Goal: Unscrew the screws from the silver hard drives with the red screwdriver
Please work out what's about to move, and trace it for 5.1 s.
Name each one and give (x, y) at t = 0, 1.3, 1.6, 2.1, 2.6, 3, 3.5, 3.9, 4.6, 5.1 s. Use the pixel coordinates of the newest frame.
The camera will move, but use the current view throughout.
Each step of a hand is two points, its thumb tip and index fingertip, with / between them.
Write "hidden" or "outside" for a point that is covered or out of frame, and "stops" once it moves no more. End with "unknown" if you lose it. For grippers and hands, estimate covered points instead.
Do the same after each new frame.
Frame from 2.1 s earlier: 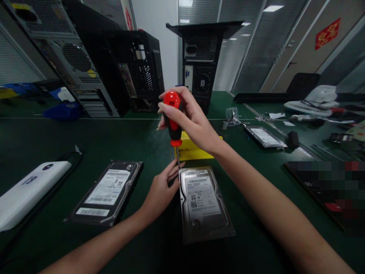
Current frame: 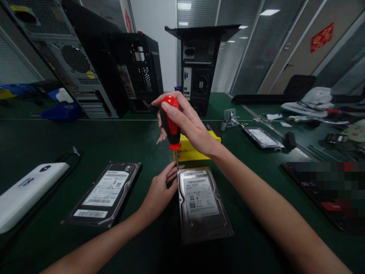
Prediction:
red and black screwdriver: (172, 127) (177, 126) (182, 126) (177, 127) (181, 130) (178, 128) (177, 127) (176, 128) stops
right hand: (166, 109)/(156, 104) (174, 106)/(161, 94) (168, 113)/(174, 99) (165, 112)/(166, 103) (165, 112)/(169, 109) (171, 109)/(170, 105) (173, 105)/(171, 100) (168, 108)/(171, 99) (173, 100)/(159, 94) (176, 98)/(167, 103)

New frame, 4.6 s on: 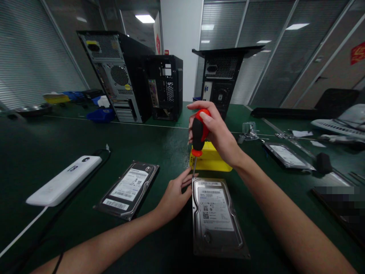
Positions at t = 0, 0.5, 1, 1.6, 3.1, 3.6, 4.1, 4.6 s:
red and black screwdriver: (198, 139) (200, 139) (207, 136) (203, 137) stops
right hand: (202, 114)/(190, 108) (205, 113)/(196, 116) (200, 116)/(201, 108) (199, 120)/(192, 111) (203, 117)/(193, 112) (204, 114)/(190, 112) (206, 111)/(194, 113) (200, 117)/(195, 113)

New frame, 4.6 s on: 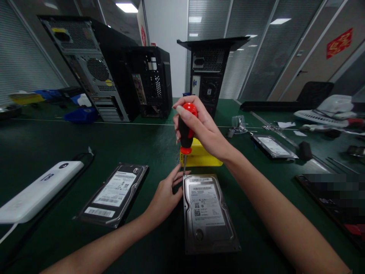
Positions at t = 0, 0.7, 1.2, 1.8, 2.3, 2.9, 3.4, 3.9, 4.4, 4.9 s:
left hand: (186, 186)/(182, 163) (187, 185)/(183, 163) (186, 186)/(182, 163) (186, 186)/(182, 163) (186, 185)/(183, 162) (187, 185)/(181, 161) (185, 179)/(181, 161) stops
right hand: (181, 112)/(177, 108) (188, 105)/(173, 108) (188, 104)/(175, 108) (188, 106)/(173, 101) (187, 107)/(174, 99) (185, 109)/(173, 106) (188, 107)/(173, 106) (184, 109)/(178, 108) (175, 124)/(182, 113) (178, 119)/(184, 112)

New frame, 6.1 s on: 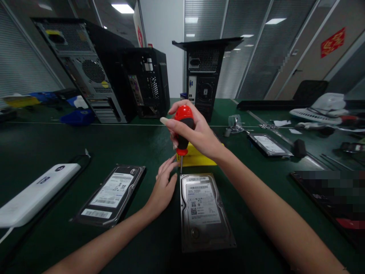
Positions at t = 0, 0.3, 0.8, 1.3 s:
left hand: (176, 174)/(182, 164) (173, 176)/(178, 159) stops

